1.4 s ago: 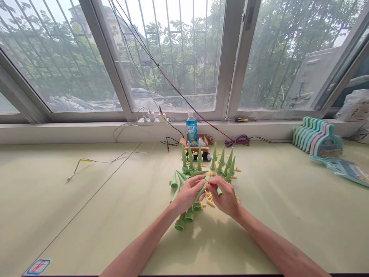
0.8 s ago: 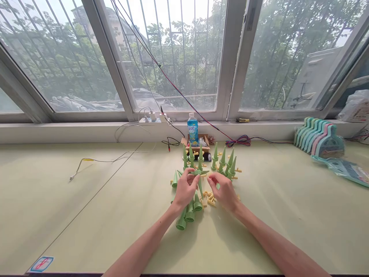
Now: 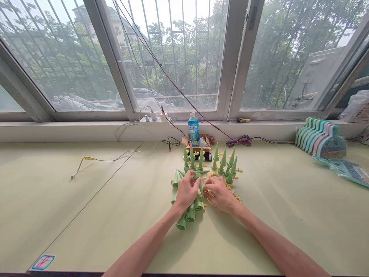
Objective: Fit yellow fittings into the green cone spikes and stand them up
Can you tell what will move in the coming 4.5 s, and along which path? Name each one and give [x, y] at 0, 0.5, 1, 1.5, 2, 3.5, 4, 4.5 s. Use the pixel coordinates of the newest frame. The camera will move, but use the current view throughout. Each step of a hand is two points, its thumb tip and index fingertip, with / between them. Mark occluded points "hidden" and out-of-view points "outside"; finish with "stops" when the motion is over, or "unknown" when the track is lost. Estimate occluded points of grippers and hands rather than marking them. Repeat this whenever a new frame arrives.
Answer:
small yellow fitting: [205, 192] [206, 189] [209, 180] stops
left hand: [201, 178]/[198, 177] [202, 178]/[198, 178] [204, 182]/[201, 181] [203, 184]/[203, 181] [204, 179]/[206, 183] [200, 182]/[203, 181] [198, 177]/[202, 176] [200, 176]/[202, 176]
right hand: [205, 192]/[204, 196] [209, 185]/[207, 191] [211, 180]/[208, 181] [210, 180]/[207, 180] [210, 180]/[206, 181] [211, 178]/[208, 180] [213, 177]/[209, 178] [210, 179]/[208, 181]

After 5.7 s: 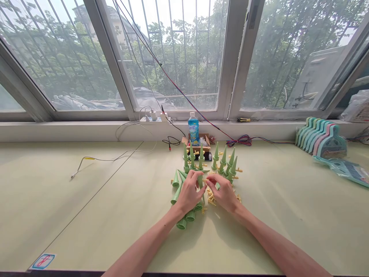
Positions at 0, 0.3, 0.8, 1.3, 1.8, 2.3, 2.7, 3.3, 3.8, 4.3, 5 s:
right hand: [208, 181]/[206, 182] [209, 180]/[207, 183] [208, 180]/[209, 187] [208, 181]/[210, 189] [208, 181]/[208, 183] [208, 181]/[208, 184] [208, 181]/[211, 191] [208, 183]/[208, 186] [208, 181]/[212, 191] [208, 183]/[208, 188] [208, 181]/[216, 192]

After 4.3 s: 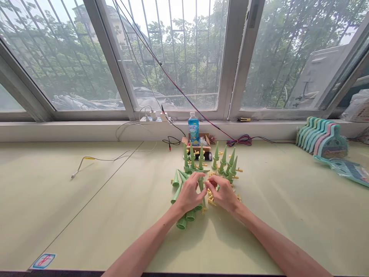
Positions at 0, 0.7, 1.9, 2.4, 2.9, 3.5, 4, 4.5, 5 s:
green cone spike: [202, 187] [202, 188] [203, 188] [203, 184] [209, 185] [212, 176] [213, 168] [210, 165] [210, 167]
green cone spike: [202, 172] [202, 172] [202, 172] [202, 172] [202, 172] [201, 172] [199, 174] [201, 178] [201, 179]
small yellow fitting: [206, 182] [207, 180] [207, 178] [202, 175] [201, 172] hidden hidden hidden hidden
left hand: [206, 187]/[207, 179] [205, 188]/[209, 180] [206, 187]/[210, 178] [205, 178]/[199, 171] [203, 174]/[199, 175] [197, 176]/[199, 179] [198, 177]/[198, 177] [197, 179]/[198, 181] [198, 181]/[198, 183]
right hand: [208, 182]/[208, 187] [208, 181]/[216, 192] [210, 179]/[216, 191] [212, 178]/[212, 185] [207, 184]/[204, 184] [217, 175]/[213, 176] [217, 166]/[213, 168] [211, 160]/[209, 164] [211, 160]/[210, 165]

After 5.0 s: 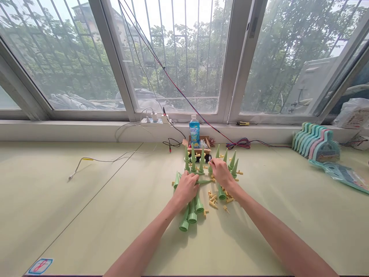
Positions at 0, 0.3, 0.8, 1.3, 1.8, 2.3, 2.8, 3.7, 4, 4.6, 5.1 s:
left hand: [198, 183]/[198, 186] [198, 184]/[199, 186] [200, 184]/[200, 185] [202, 182]/[202, 180] [201, 177]/[201, 176] [205, 182]/[202, 181] [205, 183]/[207, 183] [201, 186]/[206, 178] [195, 182]/[200, 177] [208, 201]/[213, 203] [210, 206]/[212, 209]
right hand: [211, 163]/[210, 168] [212, 165]/[212, 170] [211, 163]/[211, 169] [210, 164]/[209, 162] [209, 178]/[205, 174] [208, 180]/[201, 175] [212, 182]/[201, 175] [211, 180]/[203, 170] [212, 177]/[207, 177] [211, 179]/[212, 186] [211, 178]/[212, 186]

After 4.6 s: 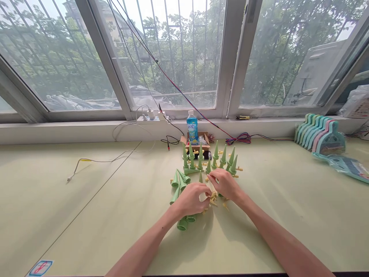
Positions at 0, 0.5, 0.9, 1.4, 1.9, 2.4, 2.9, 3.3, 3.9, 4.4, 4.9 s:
small yellow fitting: [212, 197] [212, 197] [211, 197] [207, 179] [206, 179] [211, 168] [209, 171] [206, 171] [206, 172] stops
left hand: [207, 198]/[212, 201] [210, 203]/[212, 206] [211, 200]/[211, 203] [206, 181]/[206, 183] [206, 182]/[209, 181] [197, 172]/[196, 173] [206, 180]/[203, 173] [203, 182]/[203, 183] [202, 178]/[201, 184] [201, 172]/[198, 179] [202, 171]/[196, 178]
right hand: [211, 176]/[212, 183] [210, 175]/[212, 183] [209, 175]/[212, 183] [211, 174]/[209, 181] [208, 177]/[205, 180] [215, 170]/[209, 170] [212, 171]/[208, 173] [211, 172]/[206, 172] [209, 172]/[206, 175] [208, 175]/[203, 175] [208, 175]/[205, 178]

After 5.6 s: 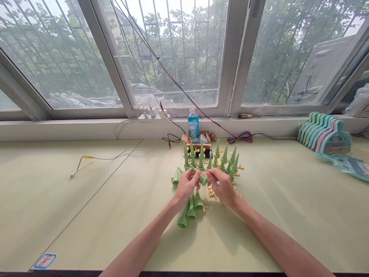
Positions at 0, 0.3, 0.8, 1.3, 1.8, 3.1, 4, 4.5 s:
left hand: [203, 171]/[201, 176] [203, 171]/[203, 175] [205, 174]/[204, 175] [202, 172]/[202, 171] [202, 173]/[202, 171] [203, 178]/[204, 178] [202, 175]/[203, 174] [202, 180]/[206, 176]
right hand: [209, 174]/[206, 178] [210, 173]/[207, 177] [209, 175]/[206, 179] [208, 175]/[206, 178] [207, 176]/[204, 178] [208, 175]/[209, 183] [206, 176]/[209, 185] [208, 174]/[215, 185]

